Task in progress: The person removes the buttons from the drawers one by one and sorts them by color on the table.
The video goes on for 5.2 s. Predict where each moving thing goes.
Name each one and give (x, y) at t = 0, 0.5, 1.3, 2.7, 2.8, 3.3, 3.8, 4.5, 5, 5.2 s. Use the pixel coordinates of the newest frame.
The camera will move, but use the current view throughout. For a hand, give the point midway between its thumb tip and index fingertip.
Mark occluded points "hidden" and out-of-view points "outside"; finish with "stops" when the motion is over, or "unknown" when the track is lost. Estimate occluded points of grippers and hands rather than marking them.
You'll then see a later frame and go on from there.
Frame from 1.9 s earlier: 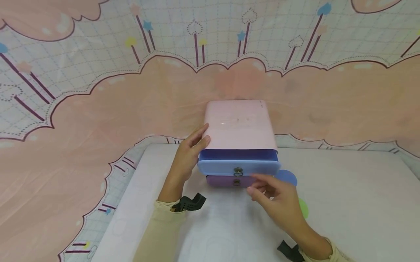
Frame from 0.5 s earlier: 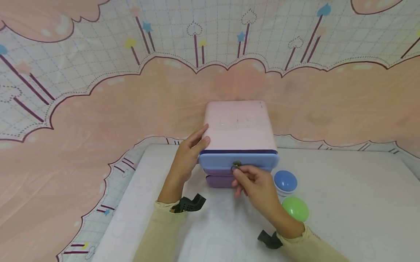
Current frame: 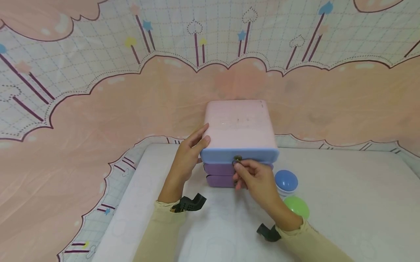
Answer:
purple drawer: (232, 170) (232, 170) (232, 170) (238, 169) (238, 169) (238, 170) (238, 173) (238, 175) (238, 180) (237, 182)
right hand: (230, 167) (229, 166) (232, 171) (232, 178) (232, 178) (232, 179) (233, 183) (232, 188) (231, 199) (231, 201)

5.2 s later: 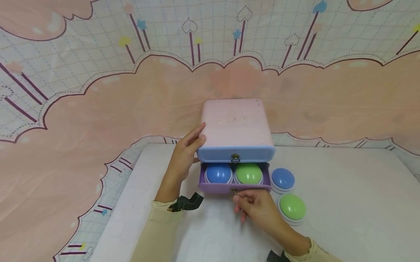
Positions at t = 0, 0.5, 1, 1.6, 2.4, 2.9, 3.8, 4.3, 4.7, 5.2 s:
right hand: (229, 200) (230, 207) (229, 211) (229, 210) (230, 214) (238, 209) (251, 176) (246, 180) (242, 183) (242, 182)

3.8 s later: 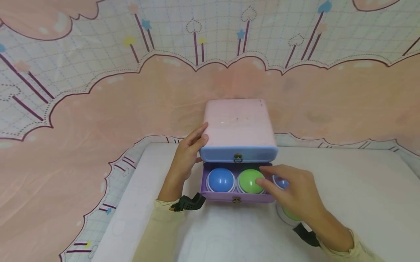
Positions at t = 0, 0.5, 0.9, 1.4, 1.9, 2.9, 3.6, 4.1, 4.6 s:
green dome button: (251, 182) (251, 182) (253, 181) (253, 181) (253, 180) (257, 177) (264, 177) (272, 178) (283, 177)
right hand: (254, 176) (249, 180) (244, 183) (244, 183) (245, 181) (250, 177) (257, 176) (266, 177) (279, 177)

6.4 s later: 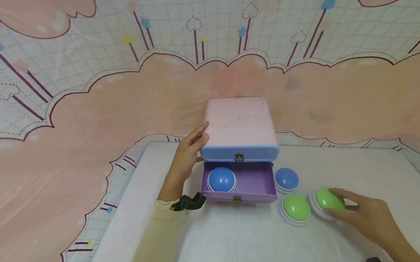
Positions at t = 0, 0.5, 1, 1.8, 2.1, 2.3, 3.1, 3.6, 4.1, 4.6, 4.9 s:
green dome button: (327, 202) (329, 210) stops
right hand: (323, 200) (322, 207) (322, 210) (321, 209) (319, 202) (310, 197) (261, 182) (234, 178) (218, 178) (211, 178) (211, 179)

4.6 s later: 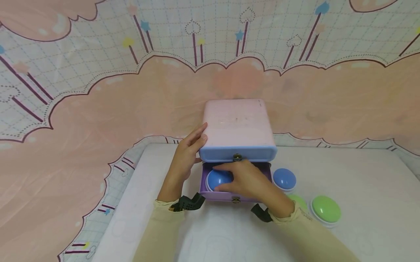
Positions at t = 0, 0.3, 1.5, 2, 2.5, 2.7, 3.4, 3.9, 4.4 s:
blue dome button: (220, 180) (220, 181) (228, 180) (238, 180) (246, 179) (247, 179) (250, 179) (256, 177) (266, 177)
right hand: (210, 179) (210, 180) (222, 180) (230, 179) (237, 177) (239, 178) (243, 177) (248, 175) (259, 174)

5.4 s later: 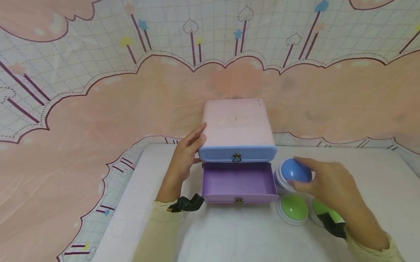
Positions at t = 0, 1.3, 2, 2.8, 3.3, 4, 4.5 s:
blue dome button: (294, 175) (317, 176) (313, 180) stops
right hand: (286, 171) (310, 172) (306, 177) (304, 177) (304, 177) (297, 173) (272, 188)

